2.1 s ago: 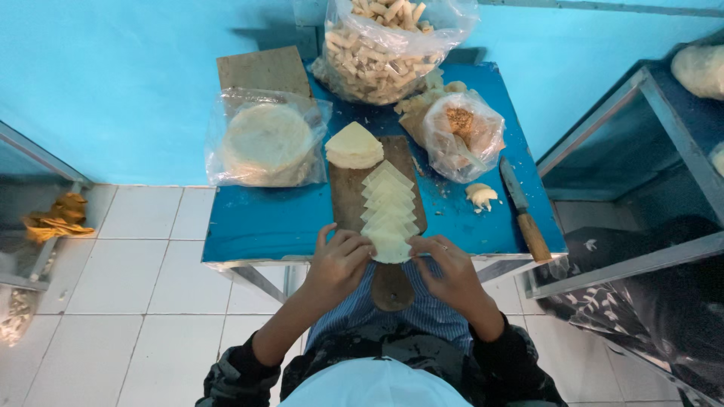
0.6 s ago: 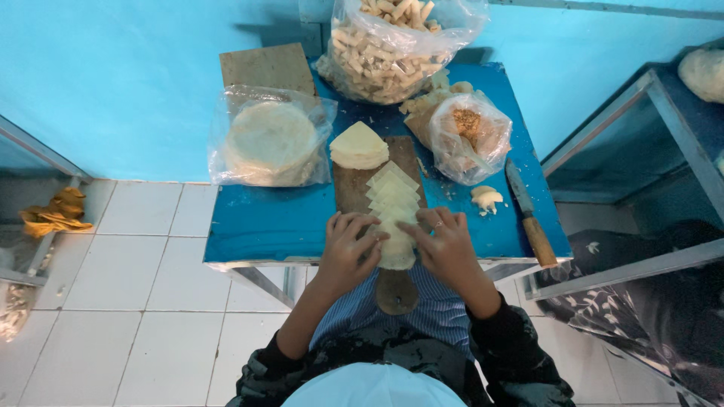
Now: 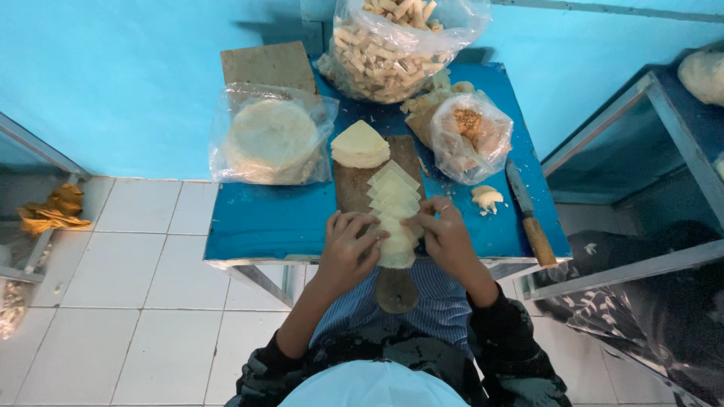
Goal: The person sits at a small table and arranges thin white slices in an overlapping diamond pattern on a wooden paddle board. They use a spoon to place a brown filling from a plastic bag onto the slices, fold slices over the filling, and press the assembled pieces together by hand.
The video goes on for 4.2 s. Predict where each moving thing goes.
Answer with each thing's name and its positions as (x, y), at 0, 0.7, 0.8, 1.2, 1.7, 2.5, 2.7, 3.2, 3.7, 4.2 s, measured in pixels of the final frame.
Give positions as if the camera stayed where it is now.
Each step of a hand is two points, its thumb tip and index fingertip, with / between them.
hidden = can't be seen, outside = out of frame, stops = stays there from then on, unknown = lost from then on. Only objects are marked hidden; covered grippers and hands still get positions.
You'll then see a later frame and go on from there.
right hand: (422, 227)/(407, 216) (484, 220)/(480, 201) (479, 217)/(473, 203) (421, 231)/(403, 213) (414, 226)/(395, 201) (418, 210)/(396, 196) (419, 210)/(397, 191) (484, 221)/(475, 195) (424, 217)/(399, 198) (421, 222)/(402, 201)

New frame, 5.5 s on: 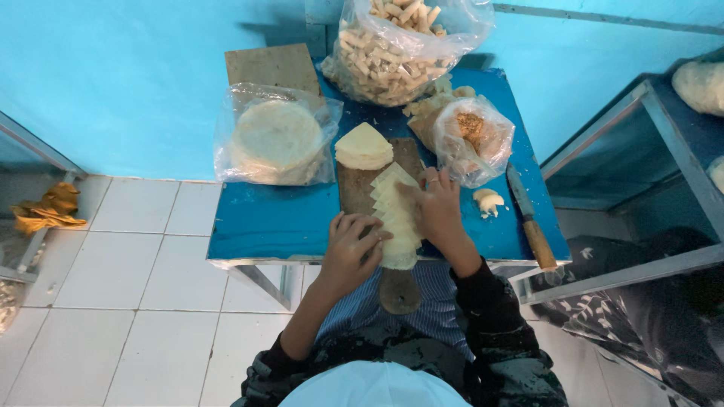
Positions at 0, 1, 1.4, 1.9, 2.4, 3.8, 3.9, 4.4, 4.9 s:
small plastic spoon: hidden hidden hidden (482, 152) (481, 150) (481, 172) (457, 197) (399, 247) (441, 229)
left hand: (378, 246)/(386, 237) (378, 245)/(387, 237) (378, 244)/(387, 236) (374, 243)/(373, 224) (374, 251)/(357, 249) (373, 245)/(366, 229) stops
right hand: (414, 203)/(398, 184) (415, 189)/(393, 163) (419, 184)/(406, 167) (483, 156)/(489, 138) (506, 149)/(522, 128) (517, 178)/(535, 162) (497, 200)/(510, 181) (439, 259)/(449, 237) (469, 248)/(480, 242)

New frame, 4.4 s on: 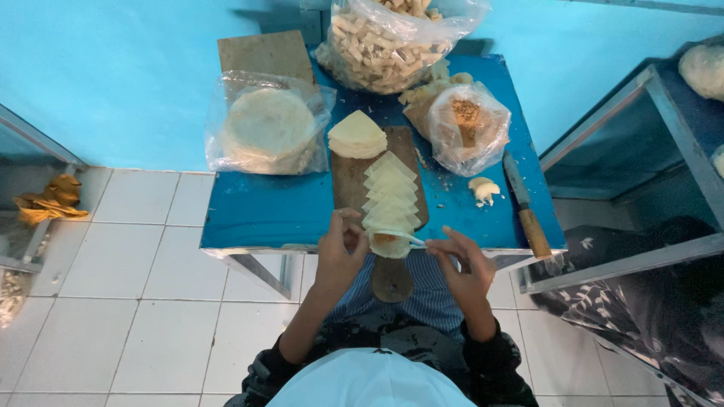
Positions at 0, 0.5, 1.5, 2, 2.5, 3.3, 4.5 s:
small plastic spoon: (396, 236) (438, 219) (476, 148) stops
left hand: (367, 235)/(357, 215) (370, 236)/(360, 217) (381, 249)/(382, 239) (384, 250)/(383, 245) (379, 250)/(383, 243) (386, 262)/(382, 247) (387, 243)/(385, 236)
right hand: (436, 249)/(446, 227) (467, 237)/(477, 232) (403, 253)/(418, 224) (407, 258)/(423, 227) (399, 251)/(413, 229) (401, 247)/(406, 231) (400, 248)/(403, 220)

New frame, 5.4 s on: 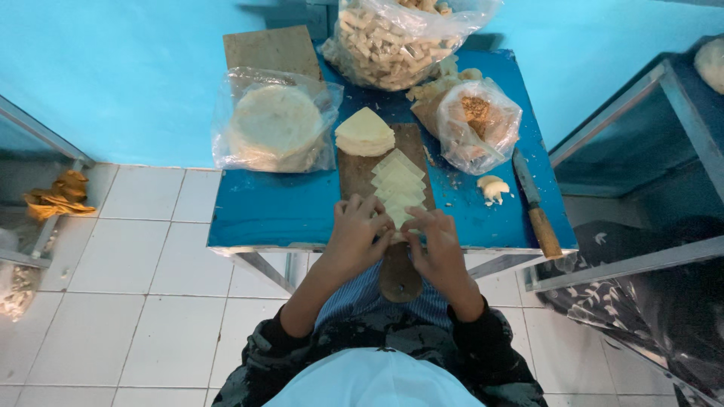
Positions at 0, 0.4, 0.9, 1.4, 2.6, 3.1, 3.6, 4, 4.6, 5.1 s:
small plastic spoon: (484, 146) (484, 146) (484, 146) (484, 146) hidden hidden hidden (497, 128) (504, 132) (418, 215)
thin white wrapper slice: (398, 235) (397, 235) (398, 229) (397, 223) (408, 217) hidden hidden hidden hidden hidden
left hand: (388, 235)/(387, 229) (387, 240)/(386, 233) (390, 230)/(387, 225) (389, 226)/(388, 221) (396, 223)/(380, 187) (387, 223)/(377, 195) (386, 231)/(372, 213) (385, 223)/(377, 219) (383, 223)/(378, 209) (381, 222)/(376, 204)
right hand: (409, 234)/(408, 208) (406, 236)/(403, 208) (408, 232)/(396, 207) (406, 228)/(405, 209) (412, 219)/(423, 175) (469, 36)/outside (484, 153)/(500, 132) (496, 133)/(504, 119) (540, 135)/(560, 123) (455, 216)/(470, 200)

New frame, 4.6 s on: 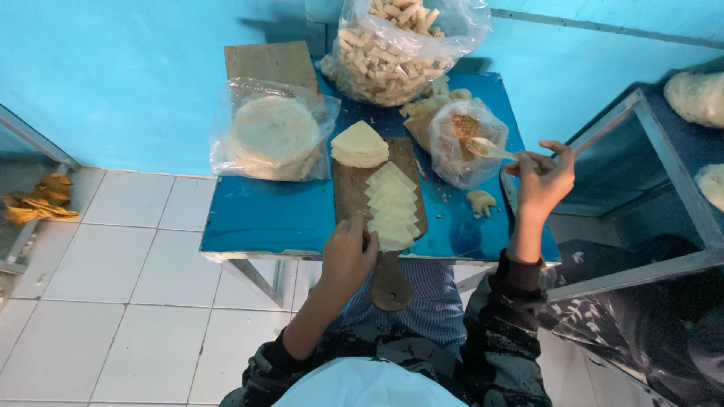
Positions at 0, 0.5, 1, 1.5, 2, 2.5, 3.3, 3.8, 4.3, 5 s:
small plastic spoon: (491, 150) (408, 228) (399, 241) (482, 150) (485, 149) (401, 233) (471, 160) stops
left hand: (374, 234)/(369, 220) (372, 233)/(367, 215) (372, 232)/(366, 214) (375, 236)/(369, 217) (376, 237)/(371, 219) (375, 236)/(369, 216) (383, 239)/(383, 223) (384, 243)/(388, 220) (383, 242)/(388, 212) (385, 244)/(388, 212)
right hand: (525, 154)/(544, 144) (444, 229)/(459, 214) (434, 254)/(438, 251) (494, 156)/(506, 137) (515, 154)/(533, 145) (440, 240)/(450, 227) (491, 163)/(505, 143) (403, 249)/(424, 233) (403, 243)/(424, 229) (402, 252)/(405, 238)

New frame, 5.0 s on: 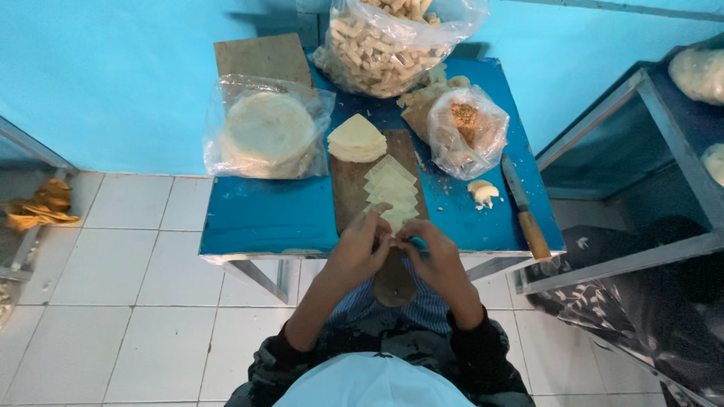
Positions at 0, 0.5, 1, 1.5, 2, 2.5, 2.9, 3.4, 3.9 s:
thin white wrapper slice: (395, 236) (390, 232) (389, 232) (389, 232) (390, 228) (389, 228) (389, 223) (386, 210) (399, 220)
left hand: (387, 238)/(389, 205) (383, 234)/(388, 212) (382, 231)/(380, 228) (381, 233)/(380, 228) (382, 225)/(380, 222) (382, 226)/(380, 222) (381, 223)/(382, 215) (379, 209)/(381, 194) (397, 223)/(388, 187)
right hand: (404, 245)/(406, 231) (394, 241)/(406, 220) (398, 229)/(398, 205) (400, 230)/(392, 202) (397, 229)/(392, 208) (398, 227)/(393, 204) (398, 222)/(392, 200) (393, 216)/(394, 192) (405, 223)/(414, 187)

